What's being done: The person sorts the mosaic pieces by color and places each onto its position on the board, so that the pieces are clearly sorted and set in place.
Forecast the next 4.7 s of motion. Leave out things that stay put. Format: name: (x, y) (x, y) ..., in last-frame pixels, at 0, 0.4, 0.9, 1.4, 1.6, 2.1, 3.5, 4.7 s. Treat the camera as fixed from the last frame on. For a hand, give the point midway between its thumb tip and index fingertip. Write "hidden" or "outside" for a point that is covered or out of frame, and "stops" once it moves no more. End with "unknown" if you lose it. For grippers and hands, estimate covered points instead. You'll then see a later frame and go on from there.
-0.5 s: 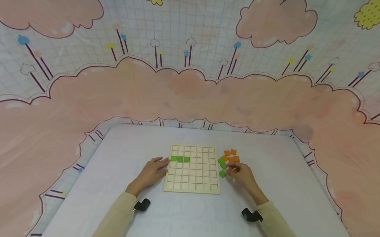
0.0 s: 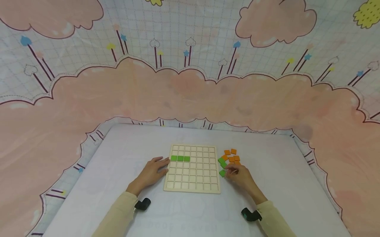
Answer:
green square mosaic tile: (223, 173) (223, 173) (223, 172) (224, 173) (225, 173) (224, 170) (206, 162) (194, 157)
right hand: (222, 172) (222, 174) (221, 175) (222, 175) (223, 174) (222, 170) (204, 161) (192, 155)

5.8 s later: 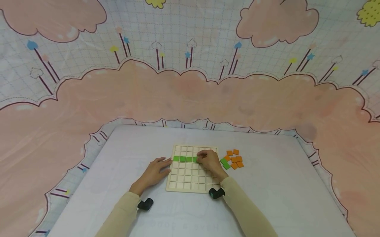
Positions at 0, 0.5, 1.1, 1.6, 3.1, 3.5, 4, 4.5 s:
right hand: (193, 158) (194, 156) (203, 156) (215, 159) (224, 166) (225, 167) (226, 166) (225, 163)

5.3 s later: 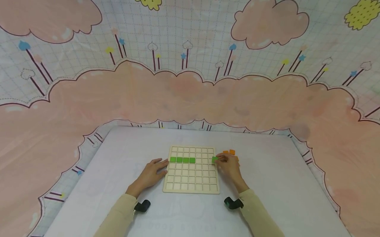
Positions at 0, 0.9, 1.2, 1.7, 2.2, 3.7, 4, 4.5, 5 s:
green square mosaic tile: (214, 160) (202, 158) (200, 158) stops
right hand: (211, 159) (199, 158) (197, 157) (196, 158) (196, 158) (208, 157) (215, 158) (217, 160) (217, 161)

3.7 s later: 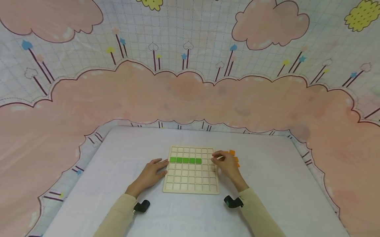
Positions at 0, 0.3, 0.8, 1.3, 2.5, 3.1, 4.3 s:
right hand: (208, 157) (214, 158) (216, 161) (216, 162) (218, 164) (219, 164) (214, 160)

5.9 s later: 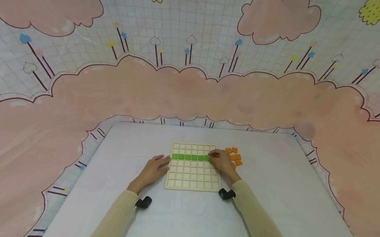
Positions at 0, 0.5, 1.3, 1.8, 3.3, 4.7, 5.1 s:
right hand: (204, 157) (204, 156) (212, 154) (222, 153) (237, 160) (235, 165) (237, 161)

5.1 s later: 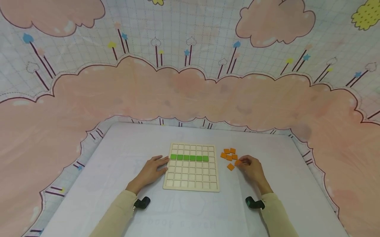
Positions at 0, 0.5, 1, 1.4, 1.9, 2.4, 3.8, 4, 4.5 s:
orange square mosaic tile: (238, 163) (229, 159) (217, 158) (208, 159) (196, 160) (187, 161) (173, 162) stops
right hand: (235, 162) (226, 158) (214, 158) (204, 158) (193, 159) (184, 160) (170, 161) (170, 161) (172, 158)

